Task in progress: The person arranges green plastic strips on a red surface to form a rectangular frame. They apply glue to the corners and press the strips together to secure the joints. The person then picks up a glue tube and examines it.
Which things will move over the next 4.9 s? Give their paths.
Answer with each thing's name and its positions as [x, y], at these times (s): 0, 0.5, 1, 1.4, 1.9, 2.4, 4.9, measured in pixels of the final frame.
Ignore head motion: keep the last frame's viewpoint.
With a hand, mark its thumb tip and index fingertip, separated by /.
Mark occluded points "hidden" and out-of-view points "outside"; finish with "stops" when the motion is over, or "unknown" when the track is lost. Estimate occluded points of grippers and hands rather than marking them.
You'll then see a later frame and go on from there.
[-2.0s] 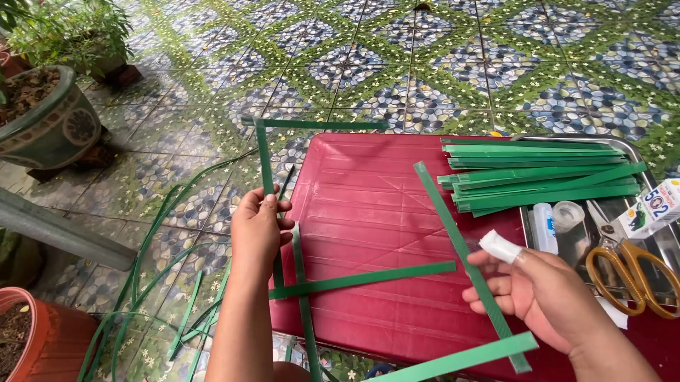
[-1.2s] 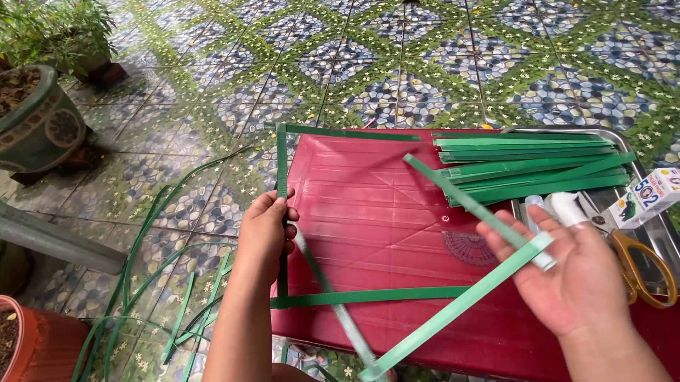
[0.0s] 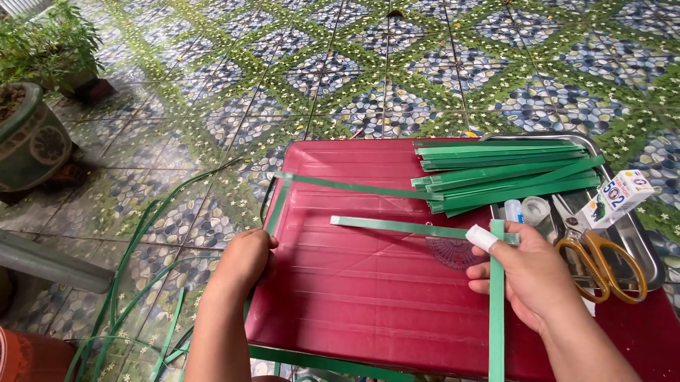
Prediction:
U-shaped green strip frame piece: [268, 233] [263, 234] [257, 256] stops
U-shaped green strip frame piece: [496, 308] [503, 305] [510, 299] [509, 291] [512, 288] [515, 289] hidden
bundle of green plastic strips: [504, 175] [504, 175] [504, 175] [510, 160] [505, 162] [504, 161] [549, 219]
left hand: [261, 248]/[276, 249] [260, 240]/[239, 237] [482, 215]/[486, 136] [482, 178]/[498, 123] [487, 184]/[499, 132] [516, 188]/[524, 140] [580, 200]/[560, 207]
right hand: [482, 238]/[490, 224] [482, 230]/[478, 228] [490, 235]/[480, 229] [493, 235]/[480, 223] [482, 221]/[480, 224] [483, 221]/[480, 227] unknown

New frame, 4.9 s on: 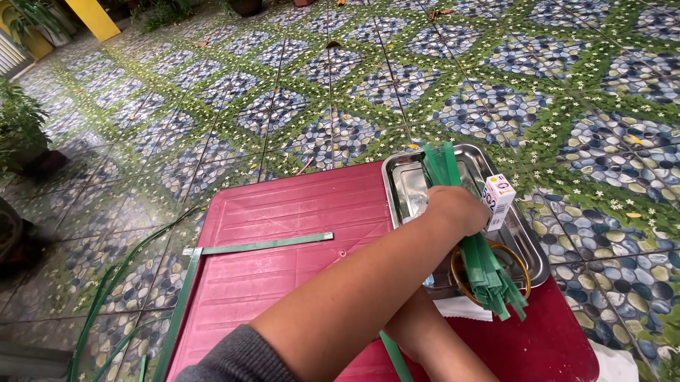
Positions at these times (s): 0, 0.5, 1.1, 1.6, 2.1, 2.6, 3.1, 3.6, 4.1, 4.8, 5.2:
U-shaped green strip frame piece: hidden [398, 353] [385, 345] [321, 296] [302, 292] [210, 263] [207, 249] [241, 238] [284, 245] [322, 290] [403, 272]
bundle of green plastic strips: [467, 228] [338, 221] [367, 316] [326, 296] [361, 299] outside outside hidden hidden hidden hidden
left hand: [477, 210]/[467, 217] [369, 193]/[373, 179] outside/[393, 356] [331, 351]/[343, 325] [339, 372]/[329, 319] [240, 308]/[237, 307] [228, 282]/[235, 289] [256, 263]/[261, 278] [281, 279]/[297, 276] [304, 322]/[314, 324] [198, 290]/[197, 291]

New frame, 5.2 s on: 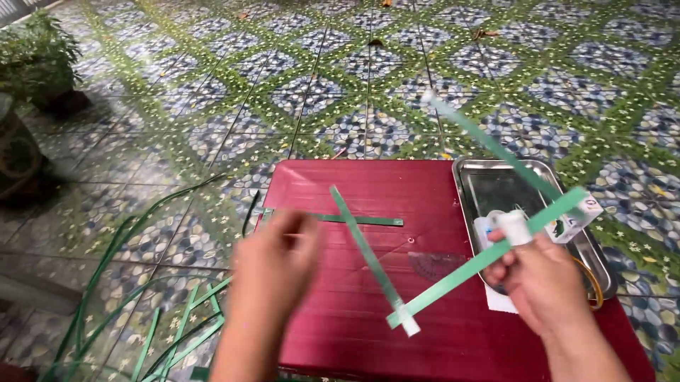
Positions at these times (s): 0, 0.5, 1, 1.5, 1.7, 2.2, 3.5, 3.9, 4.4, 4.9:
U-shaped green strip frame piece: [319, 218] [249, 273] [261, 241] [284, 253] [287, 260] [290, 264] [293, 260] stops
U-shaped green strip frame piece: [483, 260] [531, 280] [517, 286] [477, 293] [483, 294] [490, 291] [447, 275] [443, 263] stops
left hand: [321, 237]/[312, 239] [240, 289]/[244, 290] [261, 239]/[264, 240] [282, 252]/[282, 253] [285, 256]/[283, 252] [283, 251]/[283, 249] [285, 282]/[286, 269] [285, 279]/[286, 264] stops
right hand: [507, 244]/[496, 242] [530, 234]/[521, 248] [511, 235]/[492, 245] [473, 257]/[456, 244] [476, 250]/[472, 235] [478, 238]/[474, 224] [449, 252]/[454, 220] [435, 241]/[449, 209] [447, 246]/[452, 208] [439, 245]/[444, 207]

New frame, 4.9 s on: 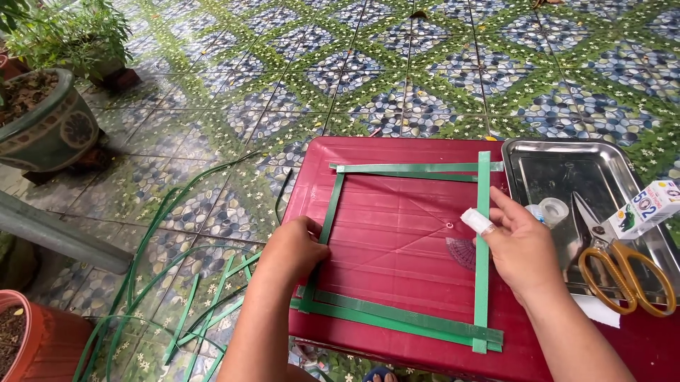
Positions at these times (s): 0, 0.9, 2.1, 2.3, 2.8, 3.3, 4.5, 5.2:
U-shaped green strip frame piece: [324, 233] [326, 234] [327, 230] [339, 188] [326, 221] [329, 214] [347, 190] [330, 227]
U-shaped green strip frame piece: [482, 249] [471, 256] [470, 252] stops
left hand: [318, 254]/[320, 237] [332, 252]/[320, 235] [331, 230]/[324, 213] [390, 191]/[391, 181] [444, 170]/[445, 166] [446, 169]/[449, 165] [387, 221]/[378, 201] [329, 233]/[331, 209]
right hand: [483, 229]/[491, 189] [471, 249]/[466, 226] [459, 260]/[465, 235] [462, 264]/[466, 238] [459, 264]/[466, 244] [460, 267]/[466, 246] [456, 260]/[465, 242] [460, 259]/[465, 242]

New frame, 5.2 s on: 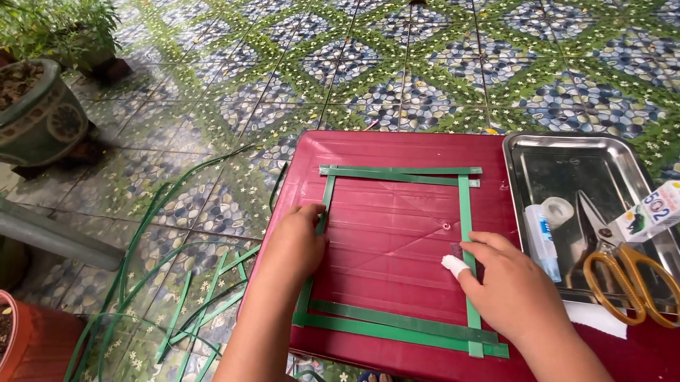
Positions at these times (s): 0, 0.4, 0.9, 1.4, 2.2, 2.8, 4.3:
U-shaped green strip frame piece: [320, 228] [318, 232] [311, 245] stops
left hand: [320, 235]/[321, 209] [330, 202]/[320, 168] [335, 193]/[331, 170] [336, 191]/[332, 171] [331, 193]/[330, 172] [329, 187]/[311, 165] [311, 299]/[299, 259]
right hand: [458, 264]/[463, 245] [457, 264]/[463, 244] [457, 263]/[463, 243] [460, 263]/[463, 242] [460, 200]/[466, 181] [454, 220]/[466, 194] [446, 292]/[430, 273]

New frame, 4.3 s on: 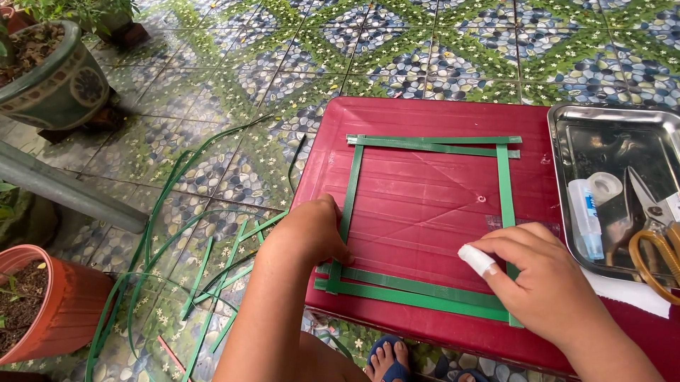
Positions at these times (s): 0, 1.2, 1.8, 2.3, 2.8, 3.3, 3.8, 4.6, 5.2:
left hand: [347, 266]/[334, 226] [343, 254]/[339, 225] [343, 257]/[341, 225] [344, 256]/[339, 225] [345, 248]/[335, 228] [328, 263]/[334, 230] [336, 260]/[333, 231] [366, 191]/[344, 176] [450, 248]/[442, 241]
right hand: [486, 266]/[469, 247] [510, 247]/[494, 231] [515, 253]/[496, 231] [515, 252]/[495, 230] [517, 242]/[510, 221] [487, 267]/[473, 244] [474, 277]/[462, 254] [461, 299]/[447, 276] [550, 241]/[538, 222]

